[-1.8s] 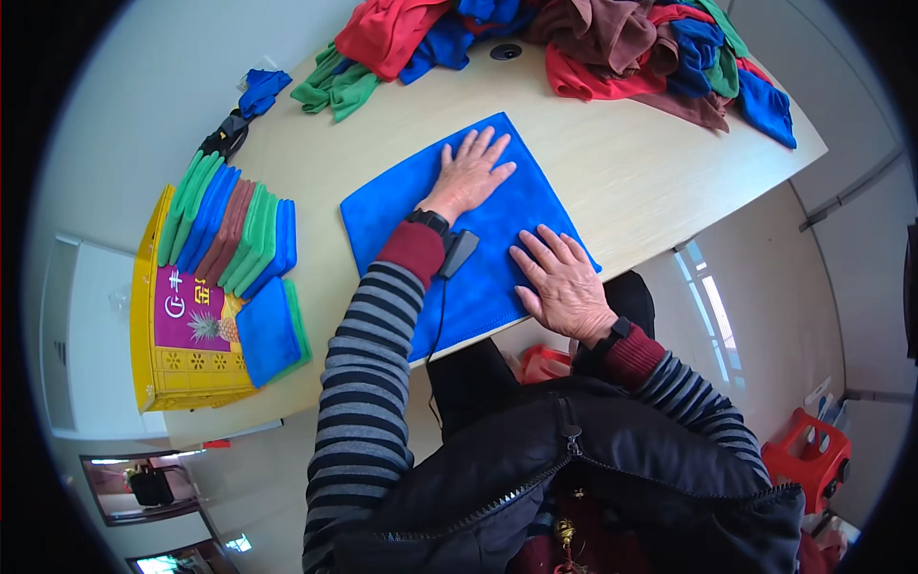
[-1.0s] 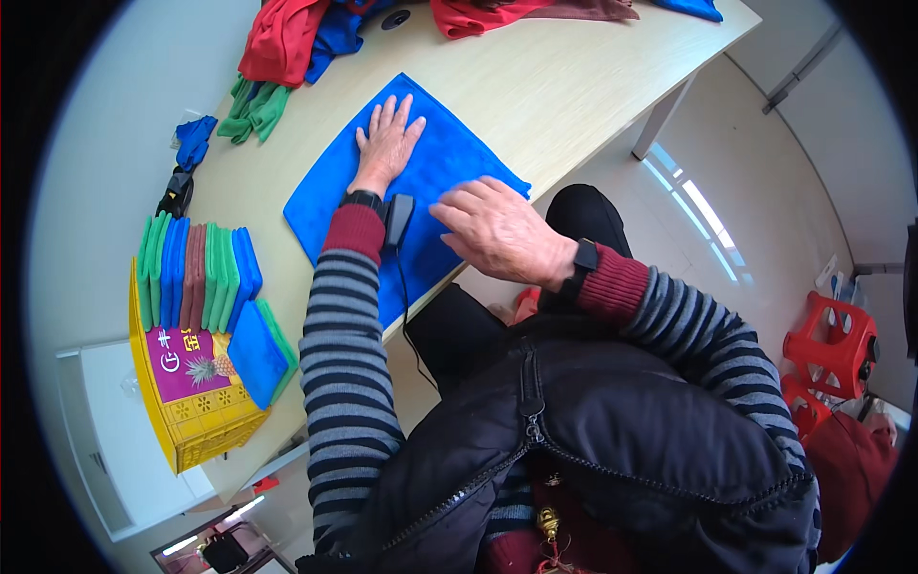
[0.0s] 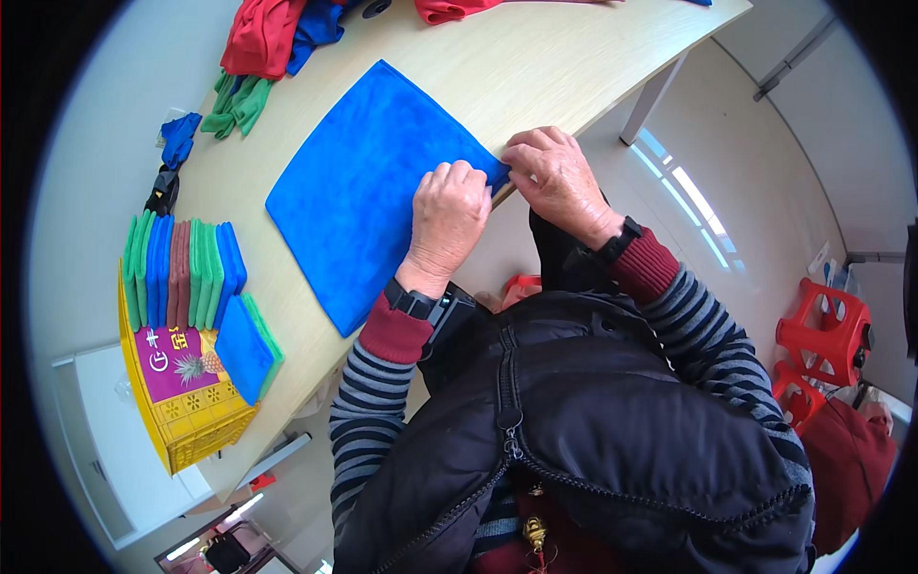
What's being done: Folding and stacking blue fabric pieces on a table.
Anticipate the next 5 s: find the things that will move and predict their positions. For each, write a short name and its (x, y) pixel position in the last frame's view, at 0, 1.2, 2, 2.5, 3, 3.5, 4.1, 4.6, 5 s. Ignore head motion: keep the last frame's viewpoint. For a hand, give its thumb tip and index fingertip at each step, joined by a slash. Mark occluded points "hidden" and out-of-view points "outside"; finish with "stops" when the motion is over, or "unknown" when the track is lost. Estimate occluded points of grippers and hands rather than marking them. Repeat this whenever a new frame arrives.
blue microfiber cloth: (382, 189) (374, 190) (367, 199) (362, 201) (367, 194) (380, 190) (367, 190) (372, 188) (376, 186)
left hand: (485, 188)/(479, 188) (471, 223)/(468, 220) (389, 257)/(355, 232) (378, 235)/(346, 206) (326, 216)/(301, 202) (323, 177)/(303, 162) unknown
right hand: (517, 168)/(510, 159) (441, 177)/(432, 157) (427, 186)/(418, 143) (416, 201)/(409, 150) (412, 206)/(411, 151) unknown

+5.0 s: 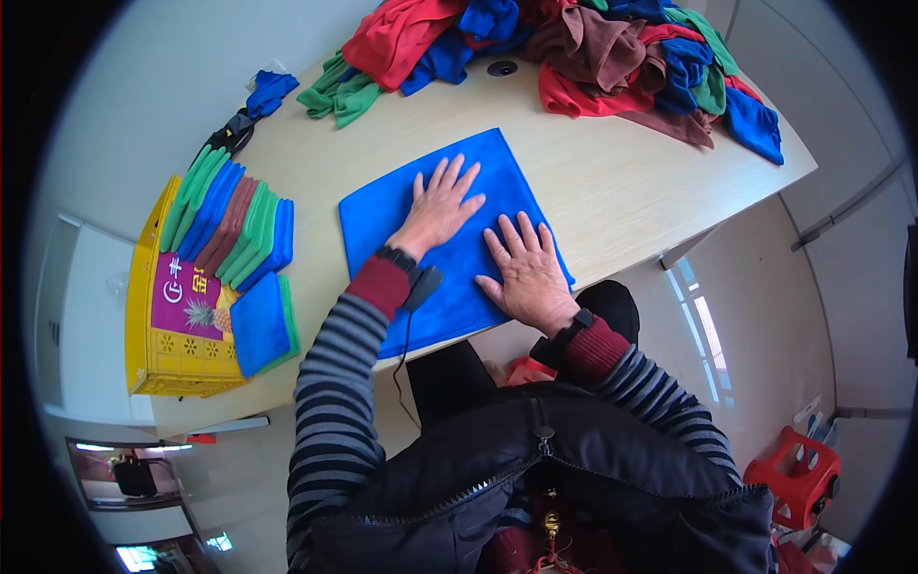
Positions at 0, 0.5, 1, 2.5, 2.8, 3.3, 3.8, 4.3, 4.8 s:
blue microfiber cloth: (452, 241) (446, 242) (441, 246) (436, 294) (423, 268) (440, 235) (430, 244) (441, 280) (444, 280)

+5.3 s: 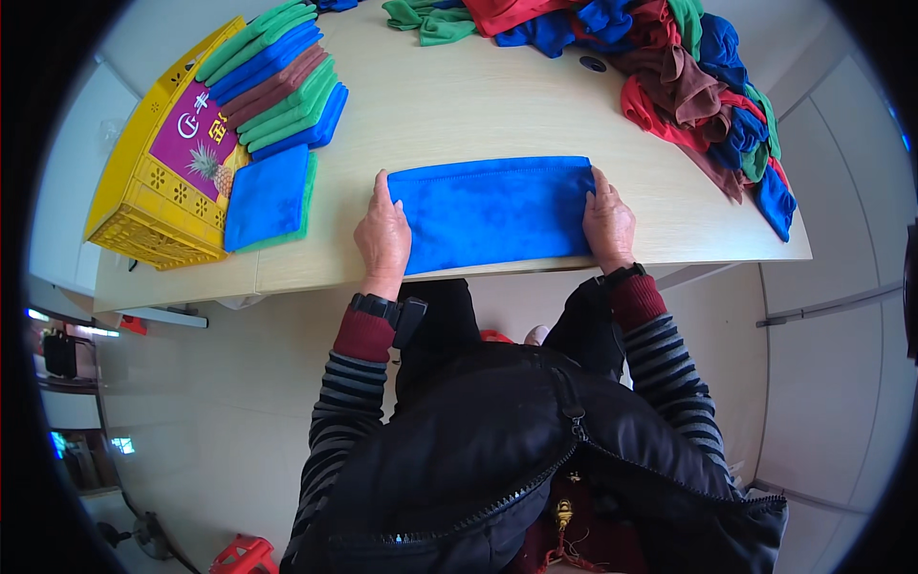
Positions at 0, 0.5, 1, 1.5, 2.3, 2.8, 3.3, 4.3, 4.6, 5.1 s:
left hand: (399, 202)/(381, 172) (427, 223)/(415, 194) (472, 274)/(458, 227) (464, 242)/(445, 203) unknown
right hand: (591, 192)/(595, 169) (581, 194)/(591, 166) (520, 220)/(526, 184) (546, 202)/(557, 168) (548, 204)/(562, 171) (494, 221)/(498, 183) (552, 204)/(565, 172) (461, 237)/(464, 196) (537, 204)/(547, 169) (549, 206)/(561, 171)

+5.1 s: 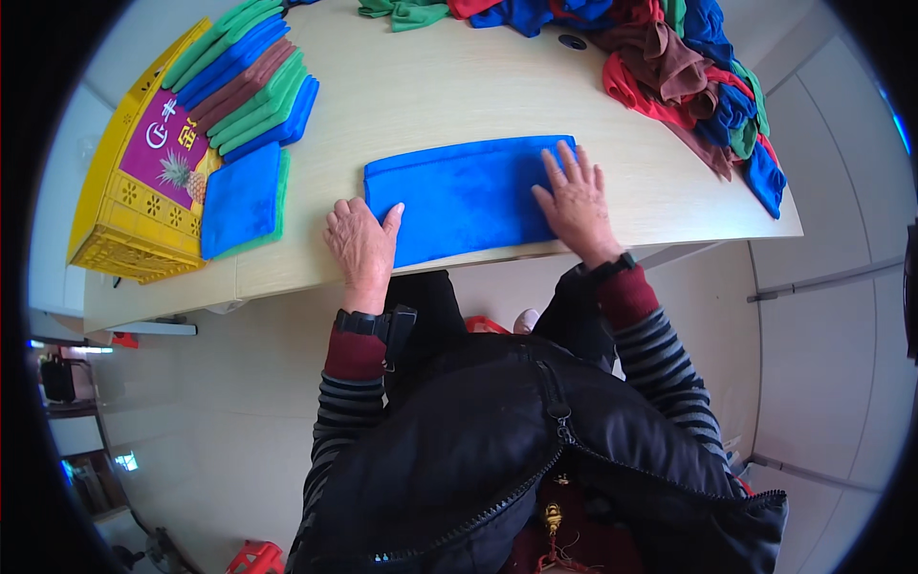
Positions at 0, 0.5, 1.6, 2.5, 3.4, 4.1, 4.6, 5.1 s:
blue microfiber cloth: (473, 199) (481, 193) (490, 176) (505, 183) (496, 177) (479, 184) stops
left hand: (393, 208)/(362, 207) (389, 194)/(392, 188) (497, 138)/(485, 143) (488, 159)/(474, 165) (480, 208)/(480, 172) (432, 154)/(422, 134) (443, 143)/(436, 144) (440, 153)/(420, 151)
right hand: (532, 188)/(543, 151) (479, 210)/(486, 171) (454, 281)/(449, 241) (468, 270)/(458, 237) (465, 290)/(458, 249) (487, 186)/(501, 150) (488, 188)/(503, 151) unknown

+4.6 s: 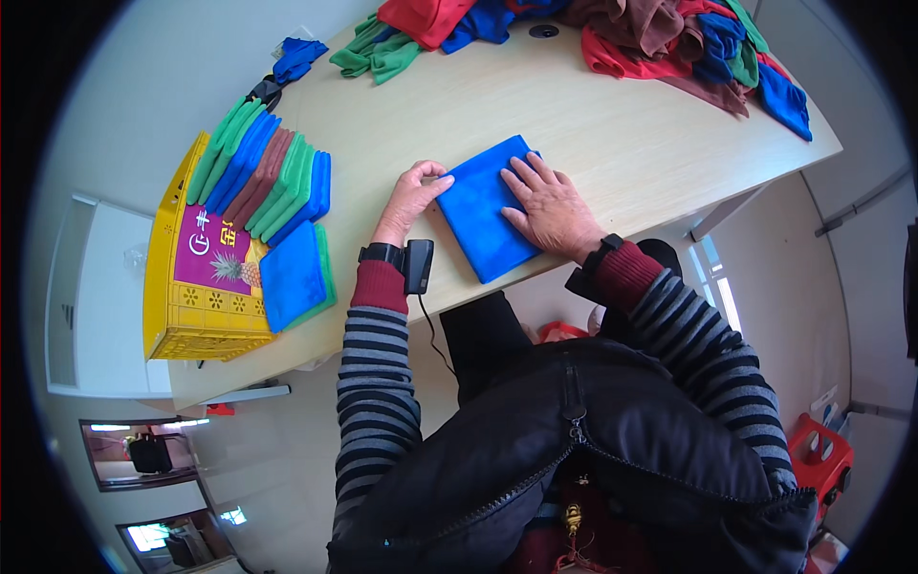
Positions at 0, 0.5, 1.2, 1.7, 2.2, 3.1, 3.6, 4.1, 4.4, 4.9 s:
left hand: (452, 179)/(448, 180) (455, 187)/(438, 190) (499, 218)/(480, 186) (500, 231)/(479, 195) (490, 257)/(473, 223) (505, 266)/(479, 225) (502, 282)/(488, 237) (558, 257)/(550, 250) (529, 206)/(511, 192) (536, 206)/(502, 176)

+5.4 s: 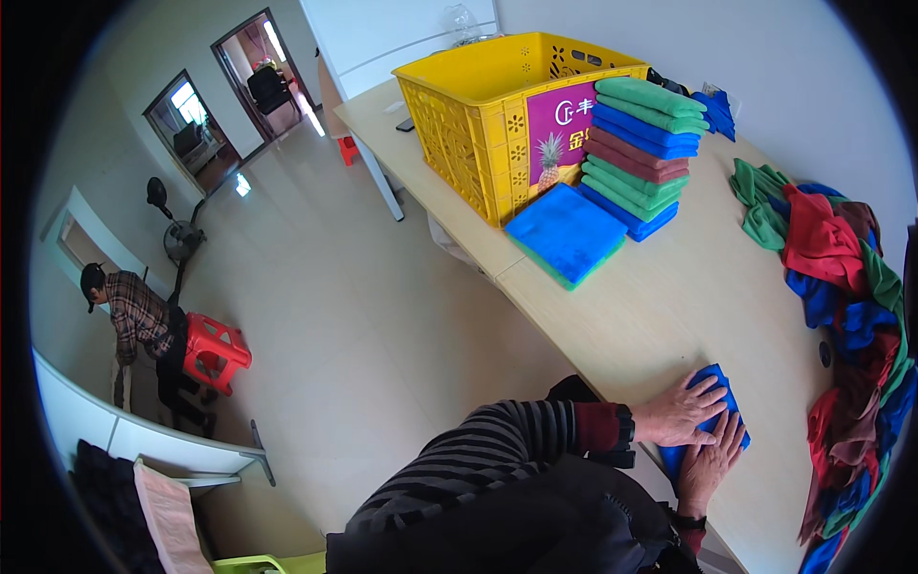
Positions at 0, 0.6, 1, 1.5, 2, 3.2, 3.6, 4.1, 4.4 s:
left hand: (710, 444)/(723, 401) (710, 445)/(722, 402) (707, 450)/(722, 408) (684, 406)/(697, 370) (713, 429)/(731, 397) (660, 408)/(691, 406) (681, 410)/(702, 388) unknown

